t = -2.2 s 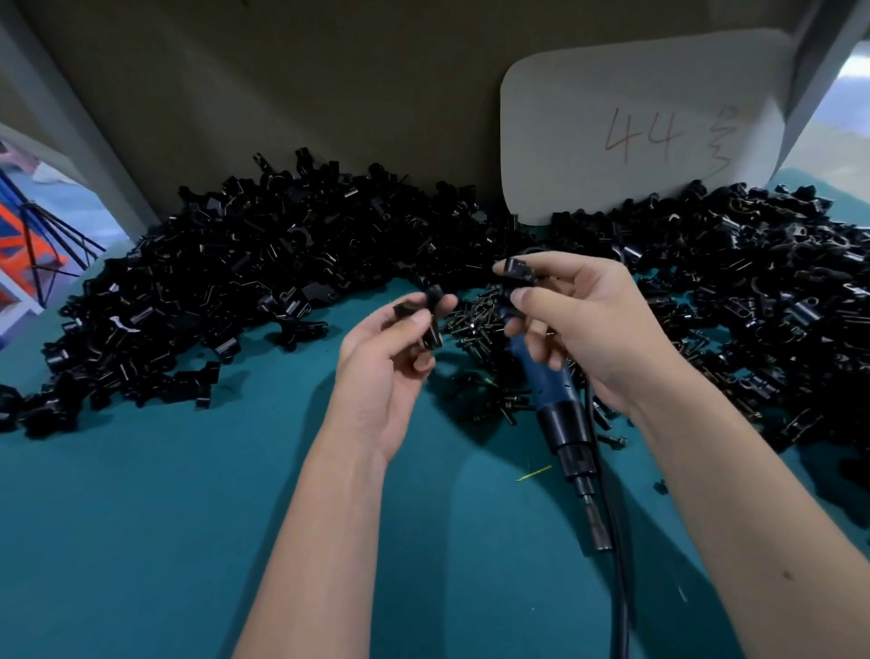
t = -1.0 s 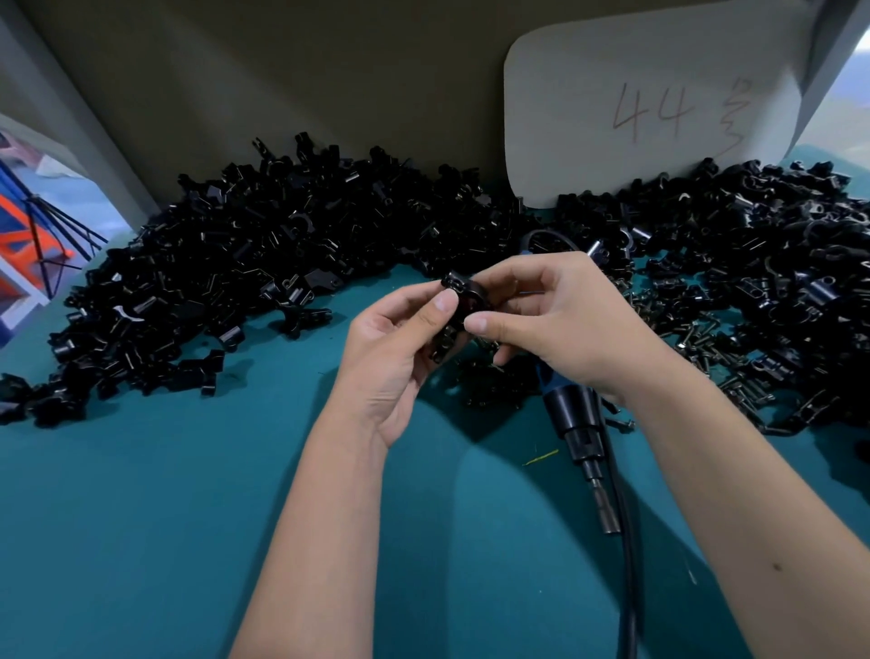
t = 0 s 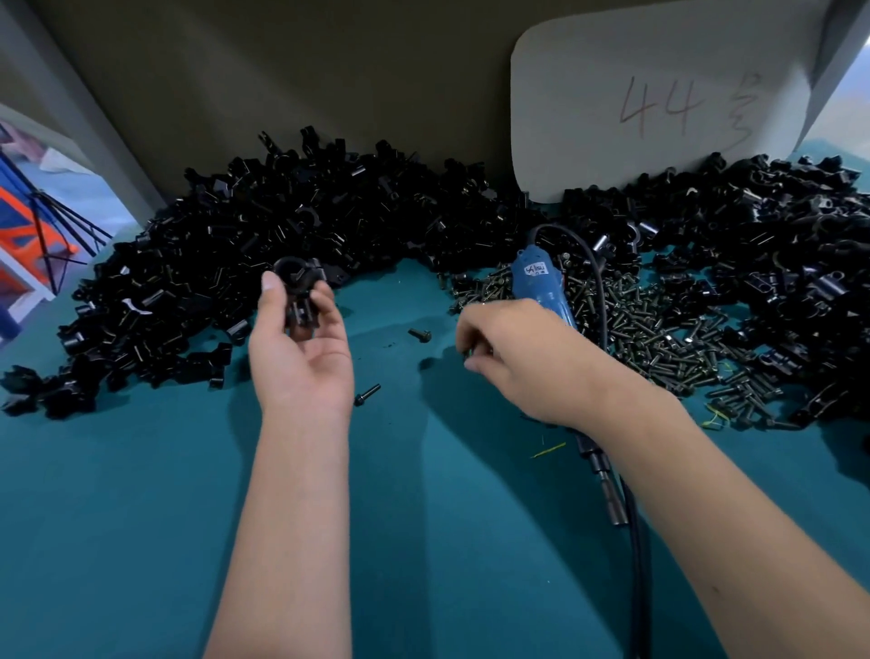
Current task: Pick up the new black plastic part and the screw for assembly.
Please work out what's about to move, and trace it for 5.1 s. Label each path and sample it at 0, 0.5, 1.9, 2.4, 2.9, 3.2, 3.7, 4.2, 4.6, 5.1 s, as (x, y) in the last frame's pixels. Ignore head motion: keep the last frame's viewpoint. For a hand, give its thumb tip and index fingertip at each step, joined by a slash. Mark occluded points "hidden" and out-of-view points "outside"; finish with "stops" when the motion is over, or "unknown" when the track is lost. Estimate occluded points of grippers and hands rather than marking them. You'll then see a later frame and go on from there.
black clamp body: (294, 296) (414, 309) (451, 313) (468, 311) (479, 317) (478, 315) (474, 295) (468, 296) stops
black curved clamp cap: (310, 274) (439, 290) (472, 294) (491, 286) (498, 301) (495, 298) (498, 274) (493, 275) stops
small metal screw: (470, 352) (497, 280) (493, 278) (496, 257) (477, 273) (474, 273) (468, 256) (460, 251) stops
left hand: (282, 274)/(298, 281) (421, 289)/(419, 285) (456, 292)/(469, 291) (468, 284)/(495, 285) (476, 298)/(485, 283) (481, 291)/(481, 281) (471, 282)/(473, 271) (462, 279)/(470, 264) stops
right hand: (469, 353)/(465, 350) (507, 277)/(507, 274) (500, 268)/(492, 275) (505, 260)/(493, 269) (487, 266)/(478, 268) (487, 263)/(481, 262) (511, 243)/(495, 240) (506, 244)/(489, 251) (495, 253)/(501, 258) (498, 252)/(495, 252)

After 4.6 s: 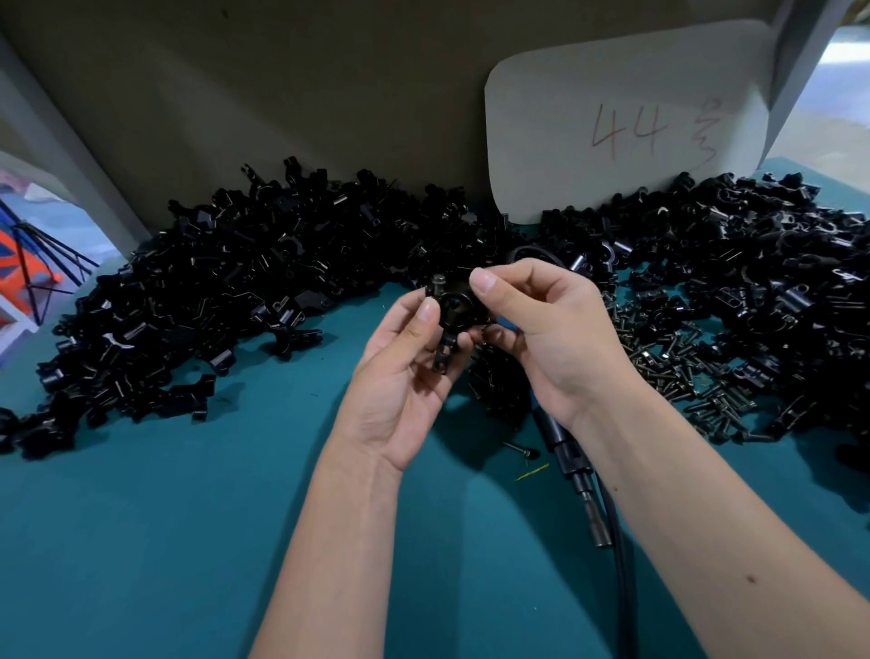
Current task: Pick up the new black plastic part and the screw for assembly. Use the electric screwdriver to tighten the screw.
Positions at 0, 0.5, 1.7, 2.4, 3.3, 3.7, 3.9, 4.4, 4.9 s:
blue electric screwdriver: (546, 413) (546, 413) (546, 413) hidden (557, 296) (617, 257) (645, 250) stops
black clamp body: (444, 326) (442, 325) (441, 326) (443, 333) (422, 349) (409, 340) (411, 342) (420, 347) (427, 350)
black curved clamp cap: (468, 306) (466, 304) (463, 307) (456, 310) (434, 337) hidden hidden hidden hidden
left hand: (439, 310)/(447, 296) (440, 308)/(447, 296) (434, 310)/(443, 298) (434, 278)/(455, 310) (420, 313)/(419, 339) (437, 320)/(421, 354) (437, 325)/(417, 357) (443, 332)/(425, 365) (448, 335)/(423, 366)
right hand: (471, 281)/(476, 286) (474, 280)/(470, 281) (467, 277)/(477, 290) (431, 330)/(449, 305) (537, 252)/(541, 279) (636, 187)/(624, 206) (656, 187)/(657, 200) (633, 178)/(653, 197) (615, 216)/(645, 214)

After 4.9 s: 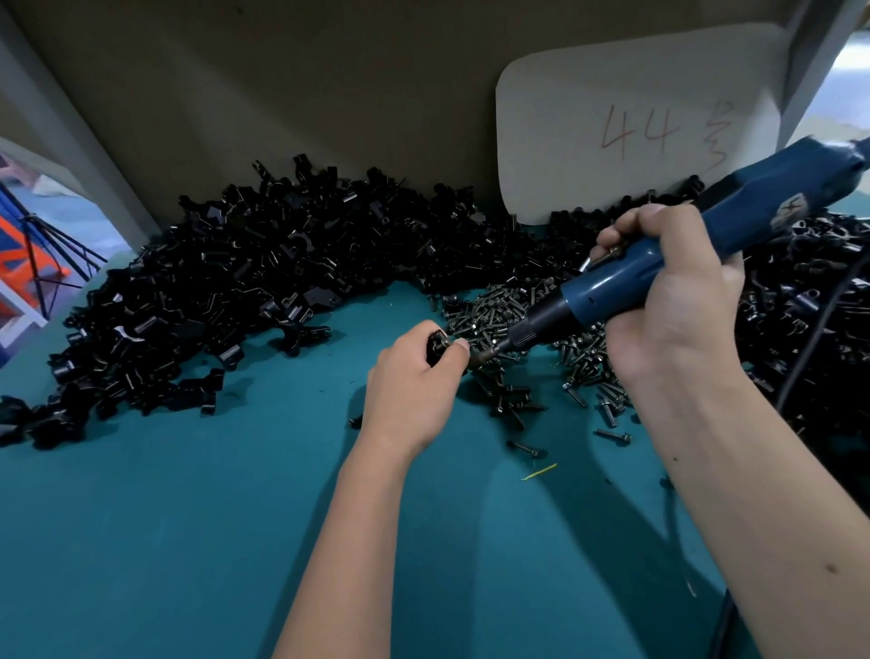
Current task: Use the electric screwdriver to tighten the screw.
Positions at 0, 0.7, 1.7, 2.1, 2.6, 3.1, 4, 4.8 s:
blue electric screwdriver: (666, 253) (669, 248) (699, 226) (695, 232) (703, 224) hidden hidden (668, 292)
black clamp body: (436, 348) (435, 348) (448, 357) (455, 356) (454, 364) hidden hidden (458, 360)
left hand: (458, 334)/(431, 364) (460, 337)/(435, 363) (461, 338)/(435, 378) (468, 337)/(443, 379) (478, 356)/(448, 386) unknown
right hand: (629, 217)/(659, 216) (619, 217)/(650, 212) (642, 202)/(686, 211) (647, 210)/(695, 221) (648, 210)/(681, 201) unknown

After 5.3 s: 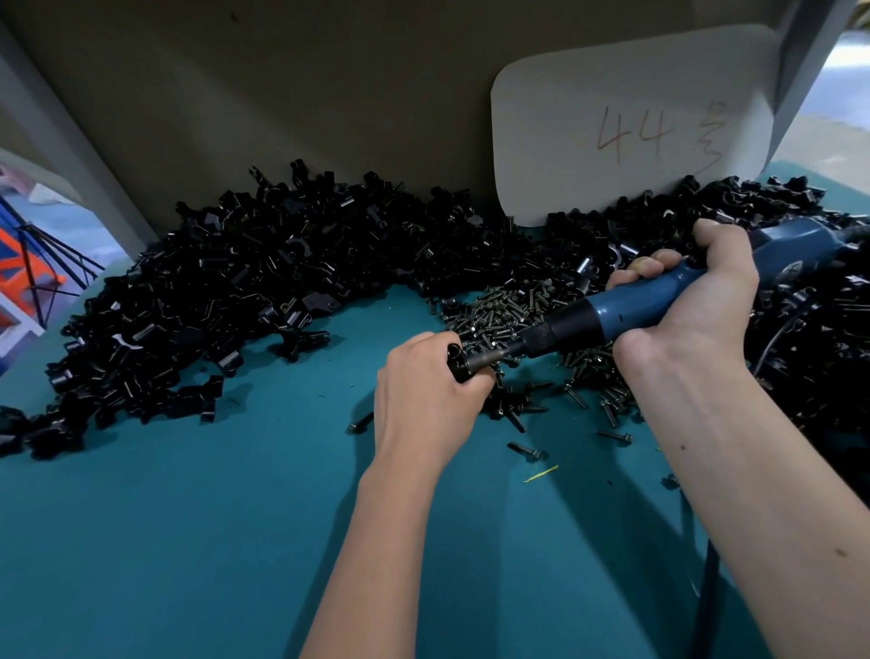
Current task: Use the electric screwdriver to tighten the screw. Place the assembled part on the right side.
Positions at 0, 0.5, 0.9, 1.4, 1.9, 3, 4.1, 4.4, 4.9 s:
blue electric screwdriver: (663, 294) (659, 296) (658, 294) (662, 291) (666, 289) (709, 261) (559, 395) stops
black clamp body: (457, 363) (457, 361) (458, 361) (457, 360) (457, 359) (379, 345) (478, 336) (694, 299) hidden
black curved clamp cap: (465, 368) (465, 368) (466, 367) (466, 366) (465, 364) (398, 348) (489, 311) (711, 280) hidden
left hand: (476, 367)/(450, 383) (477, 364)/(451, 382) (477, 366)/(453, 384) (471, 365)/(450, 383) (466, 363)/(448, 378) (399, 320)/(381, 348) (461, 281)/(492, 303) (679, 241)/(695, 270) (865, 304)/outside
right hand: (674, 223)/(673, 249) (671, 223)/(668, 252) (669, 224)/(667, 250) (666, 227)/(678, 250) (668, 232)/(680, 253) (811, 156)/(747, 204) (504, 297)/(513, 302) (707, 279)/(723, 291) outside

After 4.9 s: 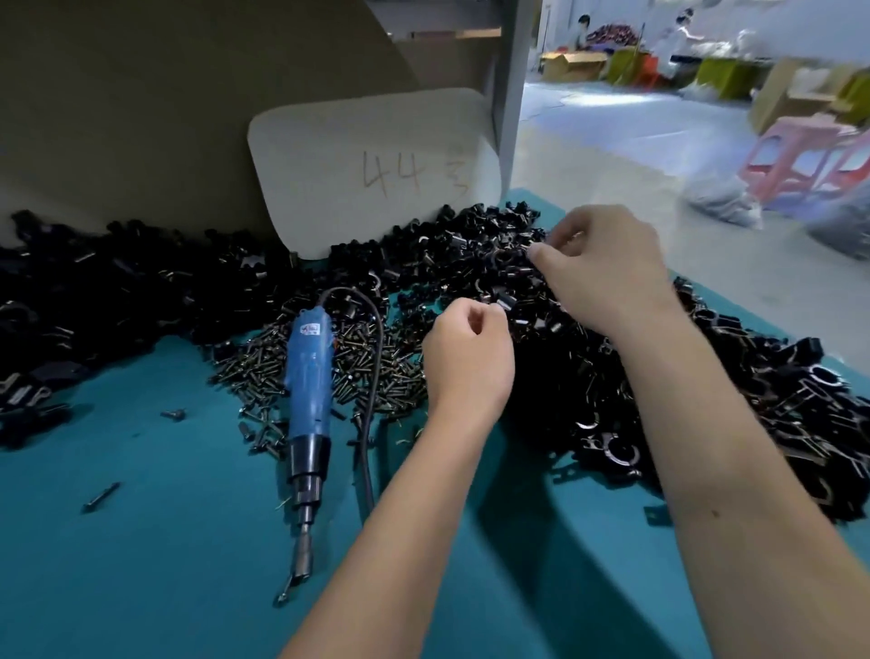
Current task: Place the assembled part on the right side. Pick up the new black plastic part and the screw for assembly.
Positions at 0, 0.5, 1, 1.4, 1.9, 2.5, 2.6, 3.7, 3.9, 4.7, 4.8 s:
black clamp body: hidden hidden hidden hidden (35, 426) (142, 386) (151, 403) (152, 386) (148, 391) (160, 390) (159, 391)
black curved clamp cap: hidden hidden (370, 292) (262, 368) (108, 476) (255, 331) (246, 334) (204, 333) (210, 352) (187, 367) (185, 368)
left hand: (494, 306)/(504, 326) (391, 343)/(406, 346) (330, 322)/(342, 332) (72, 419)/(44, 395) (51, 415)/(35, 408) (127, 384)/(144, 349) (141, 398)/(174, 361) (185, 402)/(135, 356) (189, 396)/(149, 364) (181, 384)/(168, 358) (171, 383)/(171, 359)
right hand: (530, 243)/(541, 256) (424, 325)/(397, 323) (385, 272)/(350, 271) (170, 368)/(187, 373) (79, 516)/(82, 491) (251, 340)/(233, 315) (240, 345)/(226, 323) (206, 352)/(195, 316) (208, 345)/(204, 344) (158, 327)/(247, 379) (151, 329)/(246, 380)

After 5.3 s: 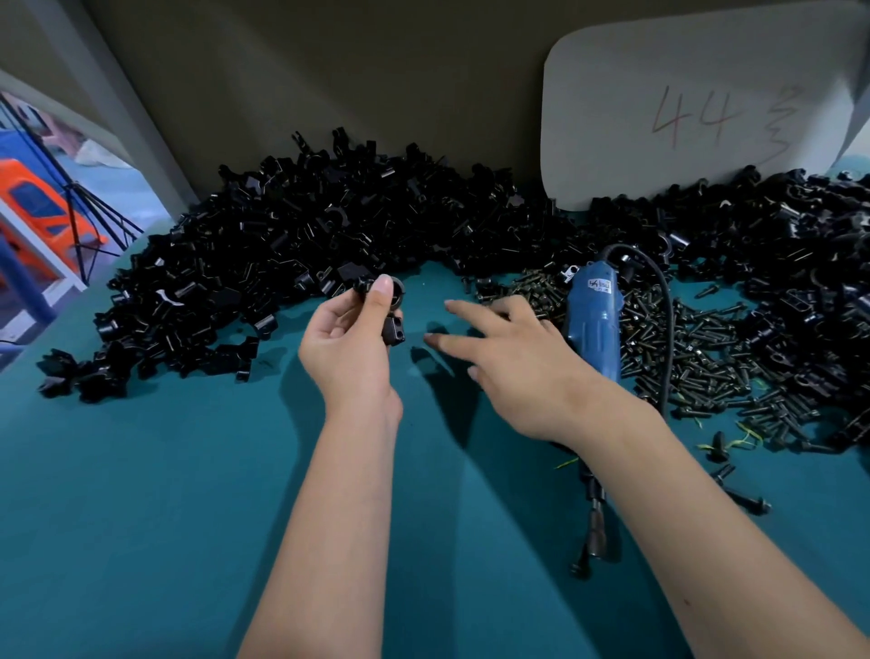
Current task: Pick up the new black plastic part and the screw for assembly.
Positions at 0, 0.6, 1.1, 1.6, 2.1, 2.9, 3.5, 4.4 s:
blue electric screwdriver: (597, 370) (597, 370) (597, 370) (597, 370) (636, 428) (633, 413) stops
black clamp body: (385, 312) (396, 317) (403, 318) (410, 319) (417, 321) (491, 320) (485, 318) (444, 318)
black curved clamp cap: (394, 289) (408, 295) (415, 296) (425, 296) (433, 298) (513, 307) (507, 306) (463, 295)
small metal screw: hidden hidden hidden hidden (541, 394) (495, 288) (478, 291) (430, 277)
left hand: (387, 283)/(370, 291) (401, 283)/(385, 292) (409, 284)/(395, 292) (418, 285)/(403, 292) (426, 286)/(411, 296) (515, 326)/(500, 309) (511, 316)/(490, 303) (446, 286)/(441, 297)
right hand: (481, 364)/(425, 326) (492, 338)/(478, 335) (489, 381)/(483, 373) (550, 355)/(529, 357) (549, 400)/(543, 389) (507, 280)/(512, 286) (533, 243)/(502, 284) (521, 374)/(526, 378)

